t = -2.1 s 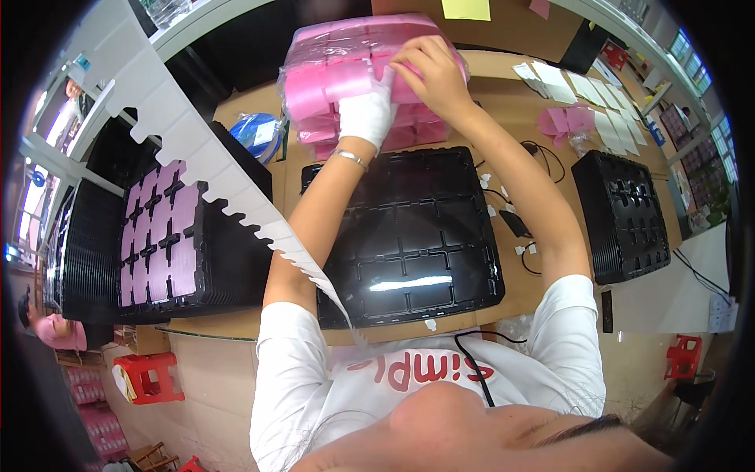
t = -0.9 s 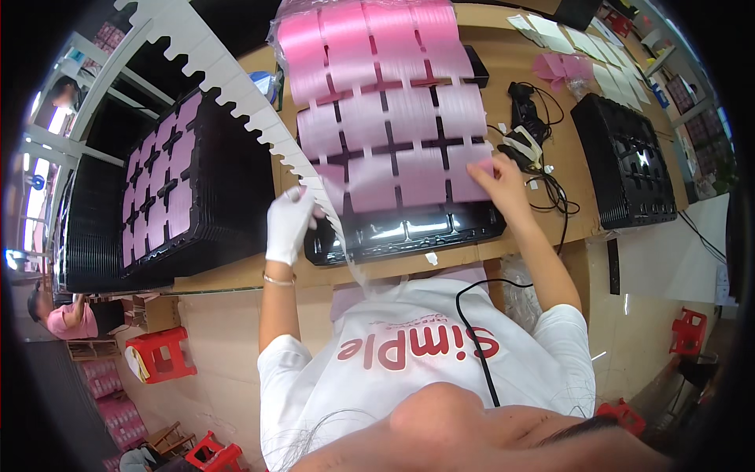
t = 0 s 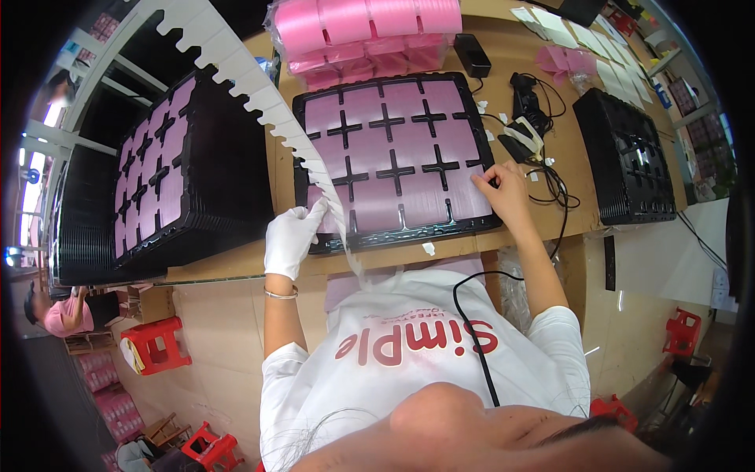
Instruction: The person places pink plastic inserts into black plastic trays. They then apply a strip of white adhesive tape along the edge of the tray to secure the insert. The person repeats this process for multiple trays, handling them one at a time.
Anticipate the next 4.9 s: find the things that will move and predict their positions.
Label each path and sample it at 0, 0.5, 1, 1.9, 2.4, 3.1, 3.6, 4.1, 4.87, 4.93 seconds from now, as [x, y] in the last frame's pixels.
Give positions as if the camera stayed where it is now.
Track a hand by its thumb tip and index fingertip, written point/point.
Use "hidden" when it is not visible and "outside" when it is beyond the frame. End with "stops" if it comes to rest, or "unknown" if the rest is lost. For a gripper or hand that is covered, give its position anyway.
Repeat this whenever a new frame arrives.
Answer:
pink slotted plastic insert: [393, 151] [392, 151] [397, 149] [392, 150] [392, 151] [398, 138] [137, 152] [143, 170] stops
black plastic tray: [396, 160] [396, 160] [396, 160] [396, 160] [396, 160] [392, 149] [149, 157] [150, 173] stops
white notched adhesive tape strip: [262, 100] [262, 100] [262, 100] [262, 100] [262, 100] [262, 100] [262, 100] [262, 100] [319, 150] [312, 152]
left hand: [325, 202]/[312, 232] [324, 207]/[312, 237] [282, 158]/[269, 155] [331, 124]/[315, 107] [329, 240]/[328, 225] [323, 200]/[314, 186] [98, 242]/[95, 234] [154, 178]/[143, 153] [369, 231]/[355, 217] [361, 225]/[356, 223]
right hand: [474, 179]/[487, 183] [473, 180]/[487, 183] [489, 104]/[494, 92] [450, 101]/[454, 90] [489, 213]/[482, 199] [506, 182]/[512, 154] [517, 184]/[513, 159] [504, 175]/[501, 148] [388, 207]/[376, 198] [385, 211]/[372, 205]

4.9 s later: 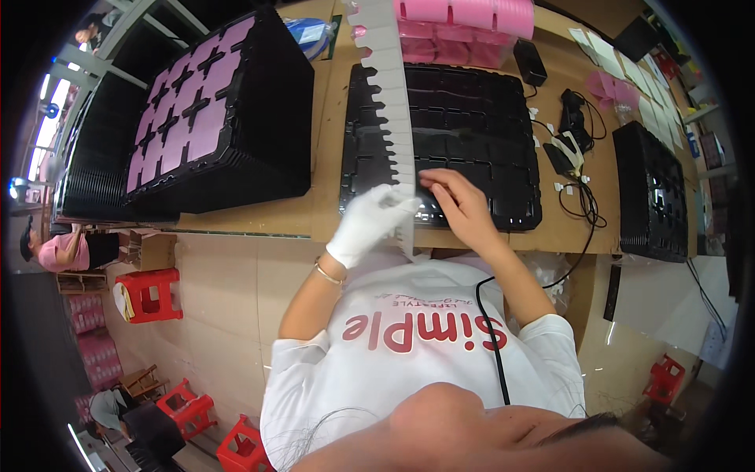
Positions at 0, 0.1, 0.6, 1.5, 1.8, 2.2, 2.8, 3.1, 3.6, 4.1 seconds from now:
white notched adhesive tape strip: [393, 112] [387, 112] [339, 133] [349, 113] [290, 110] [324, 109] [368, 126] [351, 129] [337, 120] [315, 119]
left hand: [415, 206]/[401, 191] [409, 199]/[401, 197] [338, 171]/[365, 161] [356, 168]/[358, 164] [338, 170]/[340, 172] [344, 157]/[345, 161] [350, 201]/[350, 197] [351, 205]/[354, 199] [369, 156]/[370, 149] [359, 158]/[362, 155]
right hand: [438, 187]/[426, 176] [434, 190]/[419, 182] [397, 219]/[396, 204] [387, 189]/[388, 186] [379, 79]/[383, 79] [371, 177]/[373, 177] [384, 219]/[372, 202] [382, 228]/[376, 206] [387, 174]/[388, 174] [380, 114]/[384, 112]

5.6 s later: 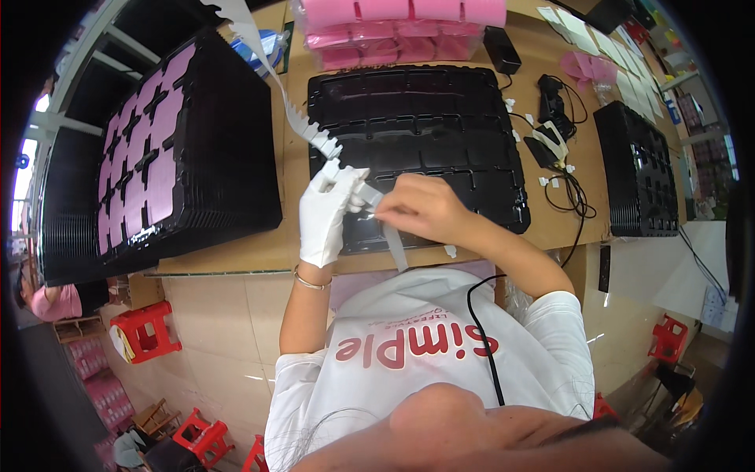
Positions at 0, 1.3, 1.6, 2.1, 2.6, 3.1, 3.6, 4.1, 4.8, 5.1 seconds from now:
white notched adhesive tape strip: [301, 124] [341, 135] [342, 134] [351, 137] [365, 132] [366, 133] [241, 24] stops
left hand: [354, 172]/[358, 169] [407, 193]/[405, 188] [409, 186]/[410, 183] [421, 191]/[418, 190] [427, 196]/[423, 197] [424, 211]/[419, 210] [285, 239]/[250, 224] [293, 223]/[186, 233] [349, 71]/[337, 56] [382, 70]/[377, 55]
right hand: [383, 215]/[383, 211] [416, 208]/[417, 202] [421, 211]/[422, 207] [434, 227]/[438, 225] [503, 198]/[508, 196] [534, 248]/[537, 246] [564, 243]/[565, 237] [343, 343]/[356, 335] [443, 22]/[443, 14] [438, 5]/outside

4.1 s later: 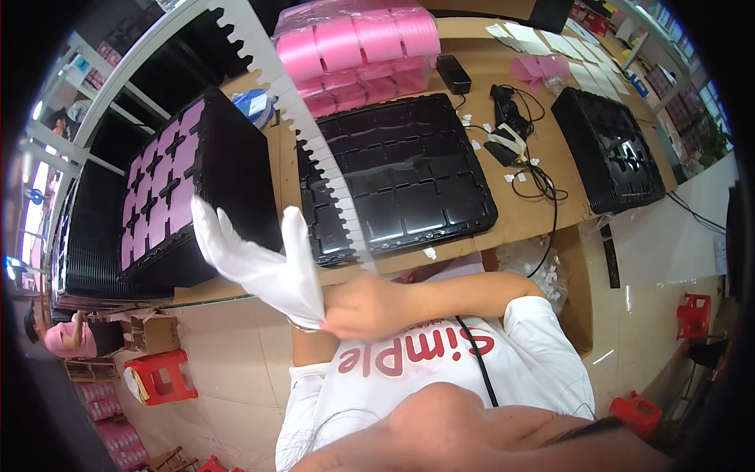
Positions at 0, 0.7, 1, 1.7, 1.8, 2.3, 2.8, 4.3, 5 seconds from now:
pink slotted plastic insert: hidden [352, 34] [350, 37] [344, 31] [345, 26] [348, 32] [367, 68] [389, 169] [387, 169]
left hand: [277, 205]/[206, 204] [322, 114]/[313, 104] [347, 109]/[341, 98] [379, 92]/[377, 73] [388, 82]/[385, 53] [367, 43]/[362, 27] [267, 129]/[289, 115] [304, 202]/[275, 181] [338, 197]/[332, 170]
right hand: [331, 328]/[341, 319] [393, 61]/[391, 54] [386, 48]/[385, 37] [377, 17]/[380, 14] [372, 5]/[375, 0] [383, 50]/[382, 44] [442, 93]/[441, 92] [481, 160]/[489, 152] [456, 168]/[448, 150]

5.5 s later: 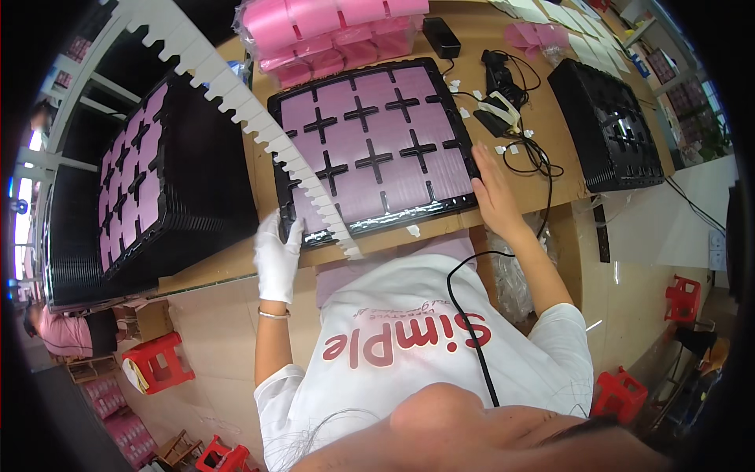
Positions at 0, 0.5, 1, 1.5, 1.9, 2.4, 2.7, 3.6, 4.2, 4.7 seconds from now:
pink slotted plastic insert: [369, 139] [296, 138] [128, 174] stops
black plastic tray: [374, 149] [293, 151] [138, 175] stops
white notched adhesive tape strip: [254, 116] [254, 116] [254, 116] [254, 116] [284, 146] [196, 198] [267, 183] [249, 175] [234, 191] [231, 207]
left hand: [299, 222]/[278, 206] [187, 207]/[171, 198] [91, 250]/[91, 252] [175, 202]/[161, 176] [339, 225]/[337, 216] [249, 218]/[259, 194] [319, 215]/[321, 210] [302, 201]/[304, 201] [297, 209]/[297, 210] [281, 218]/[276, 213]
right hand: [474, 180]/[475, 149] [506, 172]/[507, 126] [472, 166]/[470, 133] [434, 176]/[430, 134] [365, 201]/[351, 190] [338, 236]/[332, 224] [342, 221]/[339, 210] [308, 105]/[311, 101] [323, 175]/[318, 179] [319, 234]/[317, 227]

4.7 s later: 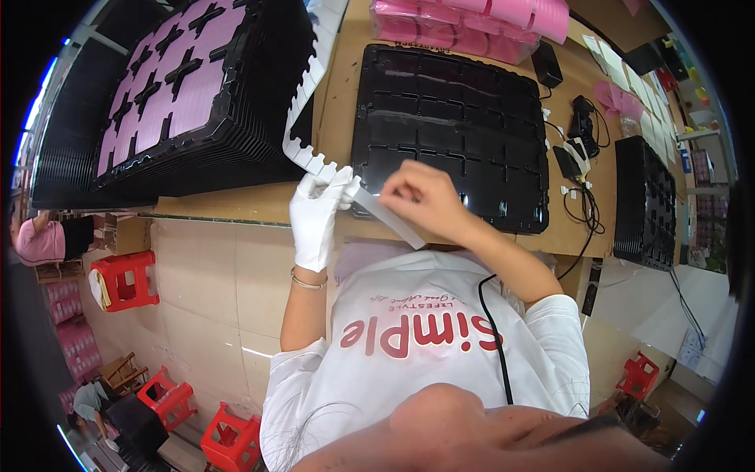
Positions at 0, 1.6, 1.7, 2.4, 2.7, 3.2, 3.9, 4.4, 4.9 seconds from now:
white notched adhesive tape strip: [295, 142] [307, 139] [343, 116] [344, 101] [346, 101] [370, 102] [386, 107] [373, 112] [408, 41]
left hand: [346, 174]/[338, 166] [373, 185]/[367, 177] [386, 177]/[381, 174] [406, 166]/[399, 171] [405, 169]/[399, 170] [442, 179]/[437, 178] [447, 184]/[442, 186] [431, 200]/[427, 190] [377, 141]/[361, 150]
right hand: [386, 206]/[387, 199] [399, 192]/[397, 184] [398, 194]/[404, 190] [508, 91]/[514, 92] [506, 99]/[510, 100] [451, 191]/[449, 188] [520, 201]/[525, 201] [585, 241]/[586, 240] [610, 226]/[614, 222]

